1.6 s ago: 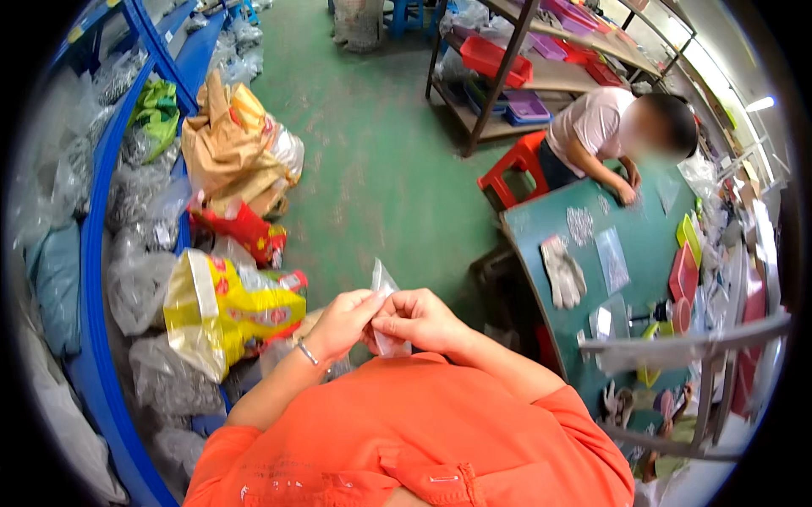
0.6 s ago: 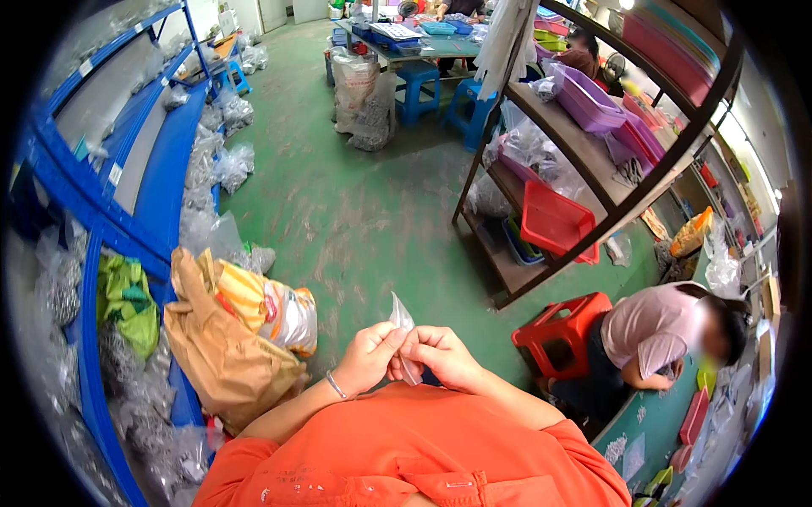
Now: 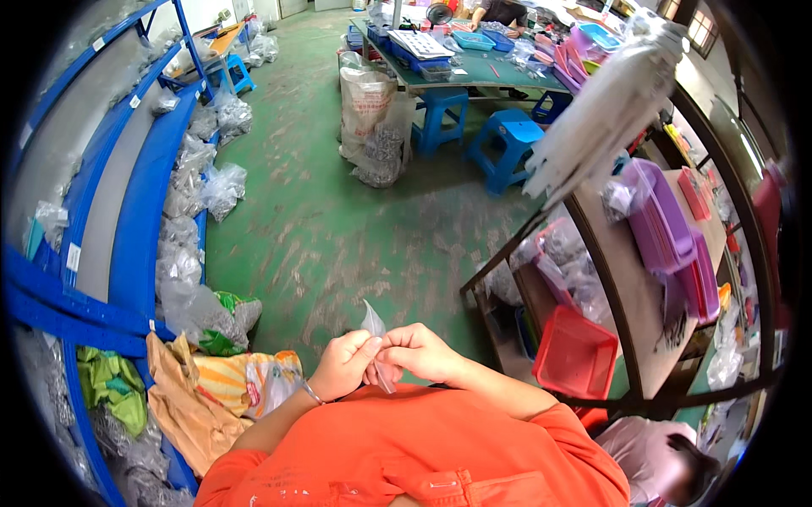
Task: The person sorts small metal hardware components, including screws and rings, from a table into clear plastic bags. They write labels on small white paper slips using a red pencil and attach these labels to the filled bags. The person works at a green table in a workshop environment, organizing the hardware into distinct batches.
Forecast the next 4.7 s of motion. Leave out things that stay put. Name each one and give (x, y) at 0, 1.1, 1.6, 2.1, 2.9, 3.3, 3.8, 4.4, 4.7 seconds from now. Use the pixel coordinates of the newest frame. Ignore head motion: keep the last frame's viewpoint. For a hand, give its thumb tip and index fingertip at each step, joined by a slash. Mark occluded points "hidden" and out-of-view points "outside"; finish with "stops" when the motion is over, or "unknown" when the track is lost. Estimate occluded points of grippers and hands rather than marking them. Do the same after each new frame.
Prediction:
clear pack of small plastic bags: (377, 345) (430, 90) (473, 76) (492, 73) (500, 67) stops
blue plastic stool: (507, 147) (507, 147) (507, 147) (507, 147) (507, 147) (524, 141) (517, 150) (506, 98) (506, 98)
left hand: (375, 340)/(374, 359) (433, 77)/(430, 86) (482, 69)/(482, 74) (490, 63)/(489, 66) (485, 85)/(485, 82) (485, 89)/(486, 84) (479, 88)/(477, 84) (485, 95)/(484, 87) (490, 96)/(488, 89)
right hand: (378, 354)/(372, 364) (433, 85)/(438, 82) (477, 74)/(478, 73) (502, 70)/(497, 72) (529, 111)/(529, 114) (534, 143)/(538, 145) (527, 156)/(525, 156) (527, 143)/(531, 151) (530, 109)/(530, 119)

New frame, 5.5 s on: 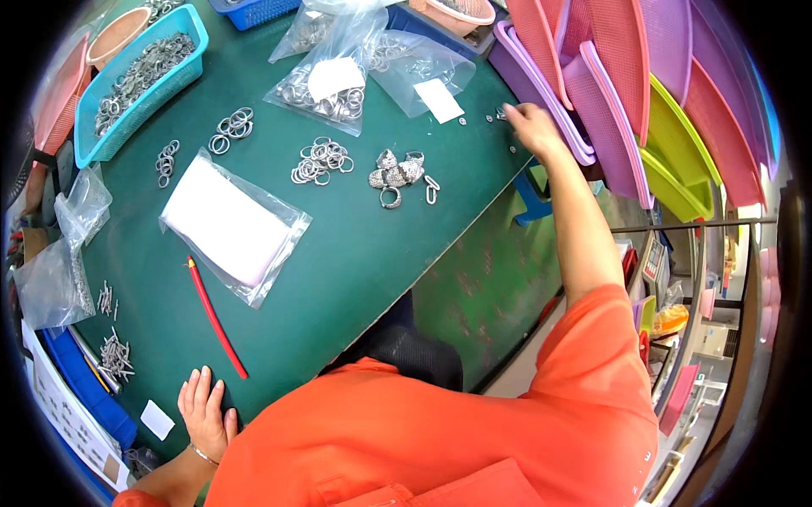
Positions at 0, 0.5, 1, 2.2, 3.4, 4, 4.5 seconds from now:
tiny metal bits: (499, 115) (467, 118) (514, 142) (469, 108) outside hidden hidden
left hand: (226, 410)/(216, 383) (232, 411)/(221, 384) (231, 411)/(220, 383) (238, 415)/(225, 388) (239, 412)/(225, 386) (232, 392)/(226, 378) (193, 437)/(182, 431)
right hand: (502, 106)/(513, 114) (463, 122)/(471, 113) (507, 134)/(509, 131) (465, 111)/(470, 110) outside (263, 294)/(239, 269) (180, 386)/(153, 379)

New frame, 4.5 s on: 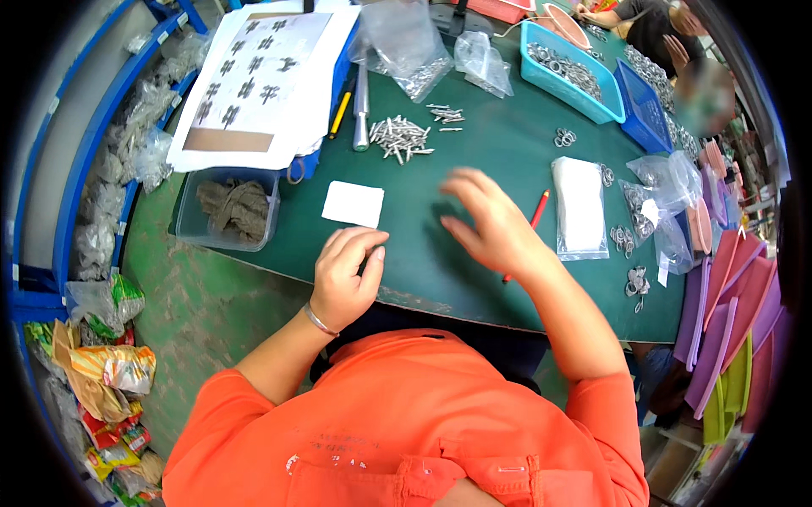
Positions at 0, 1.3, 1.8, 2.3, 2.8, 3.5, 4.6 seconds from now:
pile of metal T-shaped pins: (400, 137) (436, 212) (449, 214) (464, 226) (443, 223) (433, 218) (430, 205)
left hand: (379, 252)/(384, 237) (418, 230)/(417, 218) (439, 229)/(440, 218) (449, 220)/(456, 205) (433, 226)/(438, 217) (424, 221)/(429, 211) (413, 265)/(422, 262)
right hand: (451, 222)/(449, 190) (440, 244)/(444, 210) (453, 244)/(452, 218) (476, 220)/(483, 210) (461, 241)/(463, 225) (448, 271)/(444, 266) (509, 279)/(512, 274)

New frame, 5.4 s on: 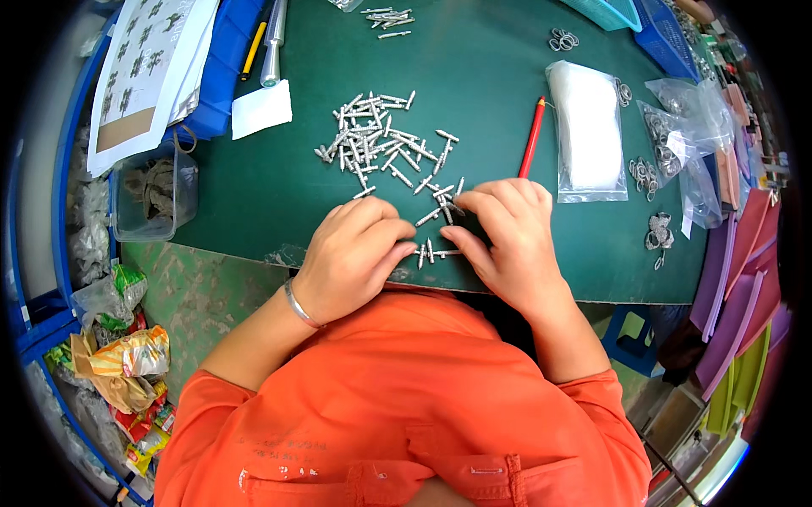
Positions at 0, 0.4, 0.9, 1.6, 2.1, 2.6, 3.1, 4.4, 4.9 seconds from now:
clear pack of small plastic bags: (587, 131) (587, 131) (587, 131) (587, 131) (587, 131) (587, 131) (587, 131) (581, 110) (581, 111)
metal T-shaped pin: (435, 214) (438, 210) (421, 212) (428, 228) (420, 230) stops
metal T-shaped pin: (448, 204) (462, 201) (445, 218) (452, 229) stops
left hand: (405, 245)/(408, 235) (408, 217)/(408, 216) (393, 222)/(395, 213) (399, 234)/(398, 229) (394, 226)/(396, 225) (474, 225)/(481, 221) (597, 229)/(590, 227) (580, 173)/(590, 188) (578, 175)/(589, 185)
right hand: (458, 226)/(464, 213) (489, 206)/(491, 200) (475, 225)/(476, 217) (468, 236)/(471, 234) (485, 223)/(484, 216) (603, 199)/(603, 177) (600, 196)/(594, 179) (598, 184)/(592, 178) (597, 180)/(595, 174)

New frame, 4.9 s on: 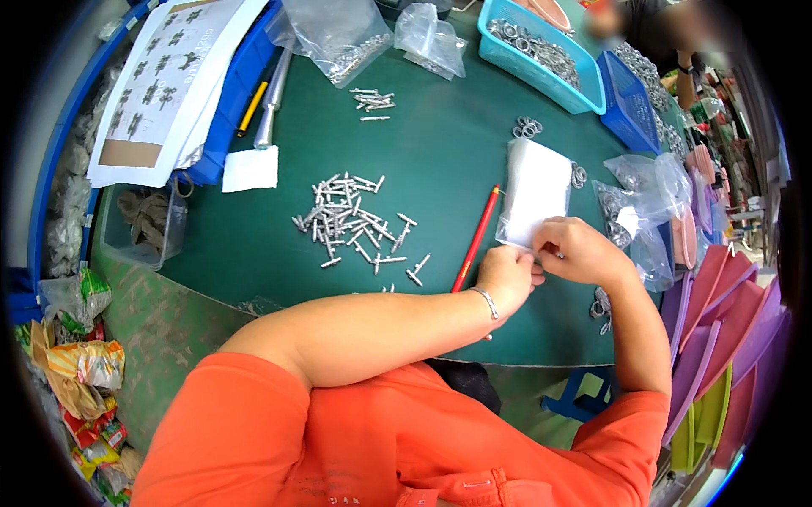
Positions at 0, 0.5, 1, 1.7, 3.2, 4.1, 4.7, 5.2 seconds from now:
small clear zip bag: hidden hidden hidden (556, 304) (359, 283) (336, 287) (345, 330) (323, 307)
left hand: (529, 253)/(539, 260) (530, 255)/(540, 262) (530, 252)/(541, 261) (545, 319)/(536, 299) (353, 318)/(337, 318) (350, 303)/(319, 326) (346, 339)/(359, 270) (344, 312)/(331, 267)
right hand: (544, 257)/(544, 252) (567, 229)/(570, 225) (543, 249)/(550, 242) (609, 286)/(606, 282) (352, 330)/(349, 323) (378, 319)/(377, 310) (372, 341)/(369, 328) (446, 270)/(438, 264)

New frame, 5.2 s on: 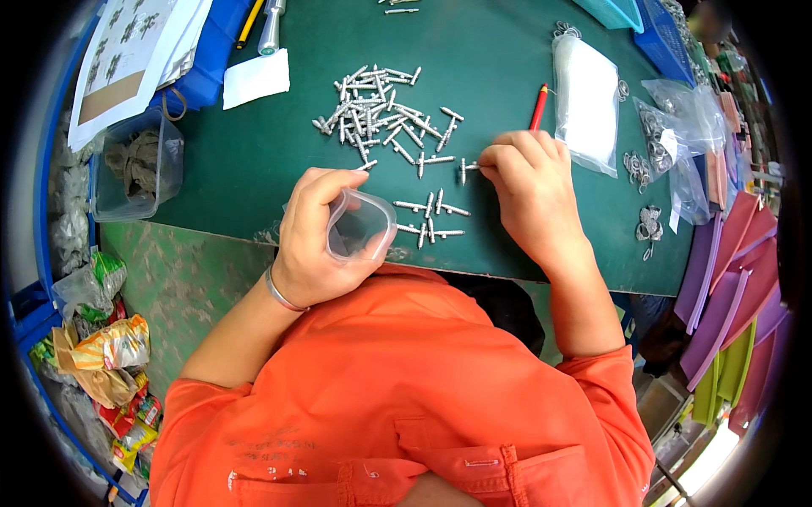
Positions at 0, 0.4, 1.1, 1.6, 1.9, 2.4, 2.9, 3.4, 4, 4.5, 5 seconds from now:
small clear zip bag: (357, 226) (372, 222) (366, 221) (368, 223) (371, 221) (374, 218) (373, 224) (377, 222) (378, 218) stops
metal T-shaped pin: (414, 232) (414, 232) (414, 232) (414, 232) (414, 232) (414, 232) (433, 200) hidden hidden hidden hidden
metal T-shaped pin: (441, 232) (441, 232) (441, 232) (441, 232) (441, 232) (425, 207) hidden hidden hidden hidden hidden
metal T-shaped pin: (467, 169) (449, 207) hidden hidden hidden hidden hidden hidden hidden hidden hidden
metal T-shaped pin: (448, 127) (448, 127) (448, 127) (448, 127) (448, 127) (448, 127) (448, 127) (448, 127) (448, 119) (465, 129) hidden
right hand: (497, 175)/(489, 166) (475, 212)/(471, 199) (462, 205)/(441, 193) (467, 238)/(463, 226) (470, 224)/(473, 215) (439, 225)/(438, 208) (450, 206)/(449, 197) (468, 180)/(463, 166) (457, 134)/(463, 123) (470, 130)/(470, 119) (425, 123)/(425, 108)

